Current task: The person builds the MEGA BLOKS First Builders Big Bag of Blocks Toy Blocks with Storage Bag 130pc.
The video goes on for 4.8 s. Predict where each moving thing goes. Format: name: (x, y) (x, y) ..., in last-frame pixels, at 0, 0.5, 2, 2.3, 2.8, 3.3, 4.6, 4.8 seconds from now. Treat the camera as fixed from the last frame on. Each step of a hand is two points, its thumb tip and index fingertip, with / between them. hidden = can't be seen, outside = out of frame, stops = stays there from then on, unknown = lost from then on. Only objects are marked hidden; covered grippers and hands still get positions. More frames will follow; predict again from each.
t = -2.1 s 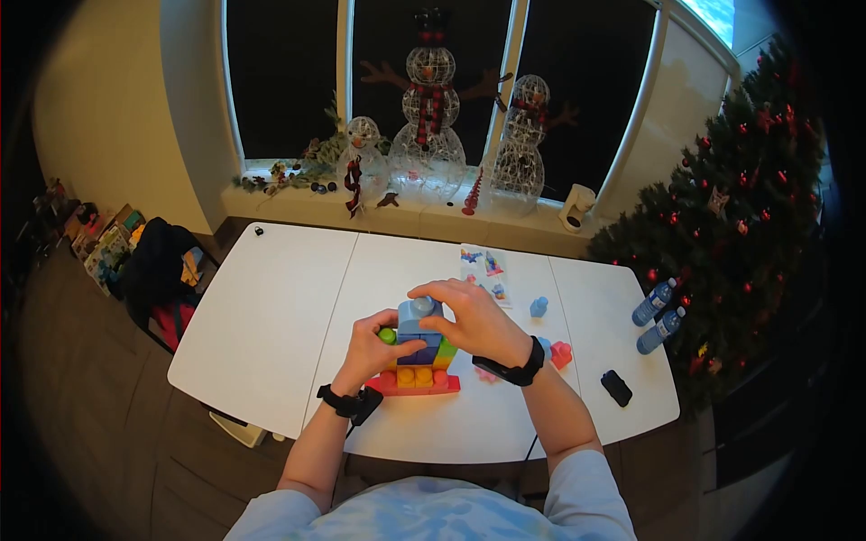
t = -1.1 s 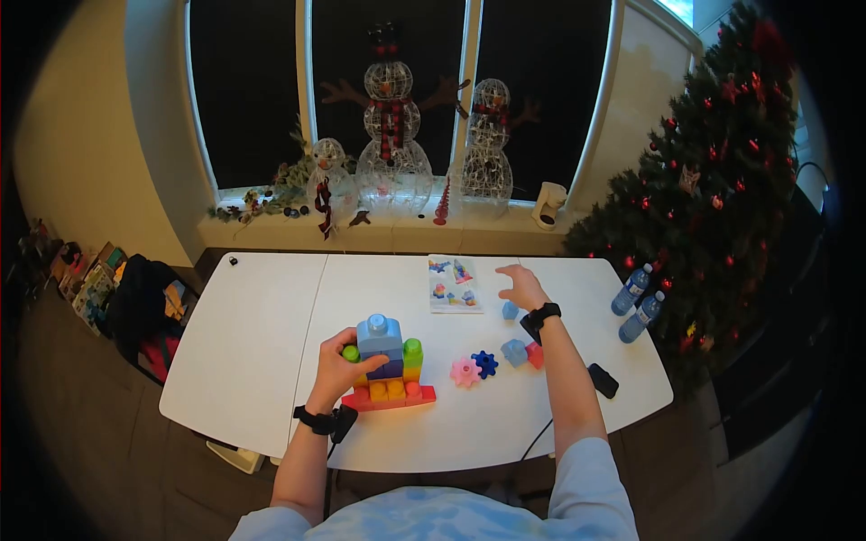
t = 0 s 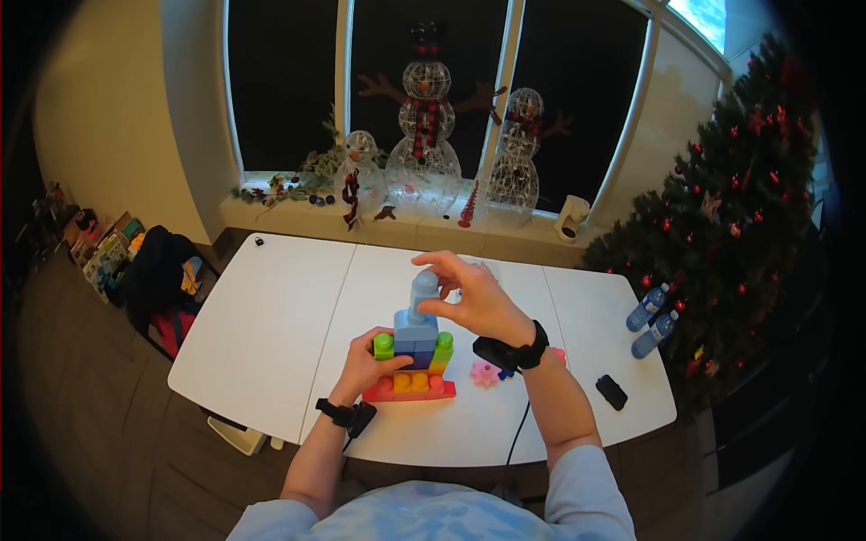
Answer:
multicolored block tower: (413, 365) (413, 364) (411, 353) (407, 332) (408, 316) stops
wide light blue sloped block: (414, 322) (414, 322) (410, 306) (405, 284) (409, 269) stops
small light blue single-stud block: (425, 289) (415, 303) (414, 286) (408, 262) (410, 247) stops
light blue axle block: (538, 354) (538, 354) (538, 354) (538, 354) (533, 351) (562, 330) (513, 349) (508, 352)
dark blue gear wheel: (505, 372) (505, 372) (505, 372) (505, 372) (505, 372) (505, 372) (484, 362) (475, 366)
left hand: (410, 357)/(400, 336) (411, 357)/(401, 336) (392, 387)/(384, 353) (391, 369)/(382, 334) (389, 359)/(377, 323) (492, 378)/(487, 351) (493, 381)/(488, 337) (484, 387)/(478, 339)
right hand: (423, 302)/(418, 256) (416, 317)/(409, 281) (528, 330)/(532, 312) (538, 342)/(543, 327) (534, 355)/(536, 338) (557, 339)/(566, 324) (503, 355)/(504, 330) (501, 355)/(499, 332)

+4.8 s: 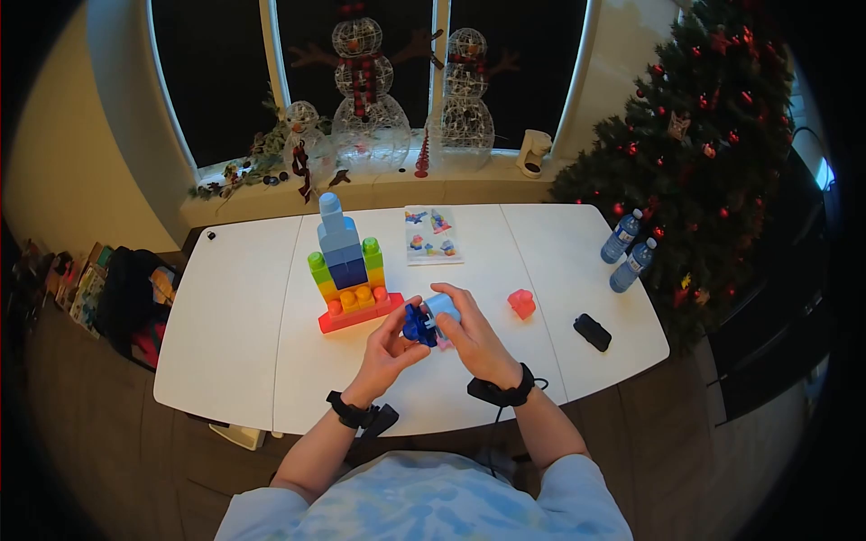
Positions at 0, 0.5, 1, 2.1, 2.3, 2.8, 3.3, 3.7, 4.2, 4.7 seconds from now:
light blue axle block: (441, 308) (420, 320) (390, 343) (386, 331) stops
dark blue gear wheel: (417, 326) (405, 330) (383, 354) (383, 344) stops
pink gear wheel: (444, 342) (444, 342) (444, 342) (449, 333) (444, 326) (408, 336) (404, 344) (404, 343) (406, 334) (440, 322)
coral red axle block: (521, 304) (521, 304) (521, 304) (497, 289) (475, 293) (415, 317) (408, 323) (406, 325) (408, 326) (442, 312)
left hand: (430, 348)/(417, 296) (423, 349)/(408, 299) (402, 363)/(388, 329) (451, 337)/(445, 322) (453, 337)/(444, 315) (419, 348)/(394, 317) (408, 358)/(381, 331) (410, 360)/(383, 325) (408, 355)/(386, 315) (388, 365)/(373, 313)
right hand: (437, 312)/(436, 285) (414, 325)/(419, 291) (392, 328)/(399, 314) (492, 295)/(509, 284) (474, 300)/(487, 288) (418, 332)/(422, 293) (411, 346)/(413, 301) (414, 345)/(411, 303) (397, 355)/(409, 311) (442, 320)/(444, 305)

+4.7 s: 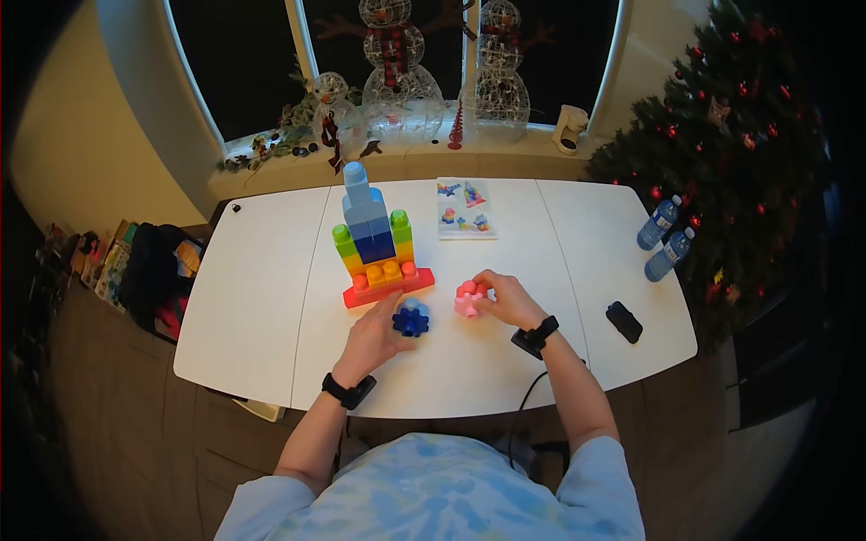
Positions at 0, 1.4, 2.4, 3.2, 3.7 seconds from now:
light blue axle block: (413, 308) (375, 266) stops
dark blue gear wheel: (410, 322) (372, 281) stops
pink gear wheel: (470, 304) (464, 303) (445, 285) (399, 279) (401, 276)
coral red axle block: (472, 291) (464, 290) (439, 270) (386, 263) (387, 262)
left hand: (412, 345)/(399, 289) (372, 292)/(363, 248) (380, 310)/(351, 257) (373, 314)/(357, 262) (372, 316)/(358, 262)
right hand: (472, 300)/(475, 283) (463, 313)/(464, 277) (440, 290)/(448, 258) (398, 284)/(397, 246) (407, 283)/(395, 249)

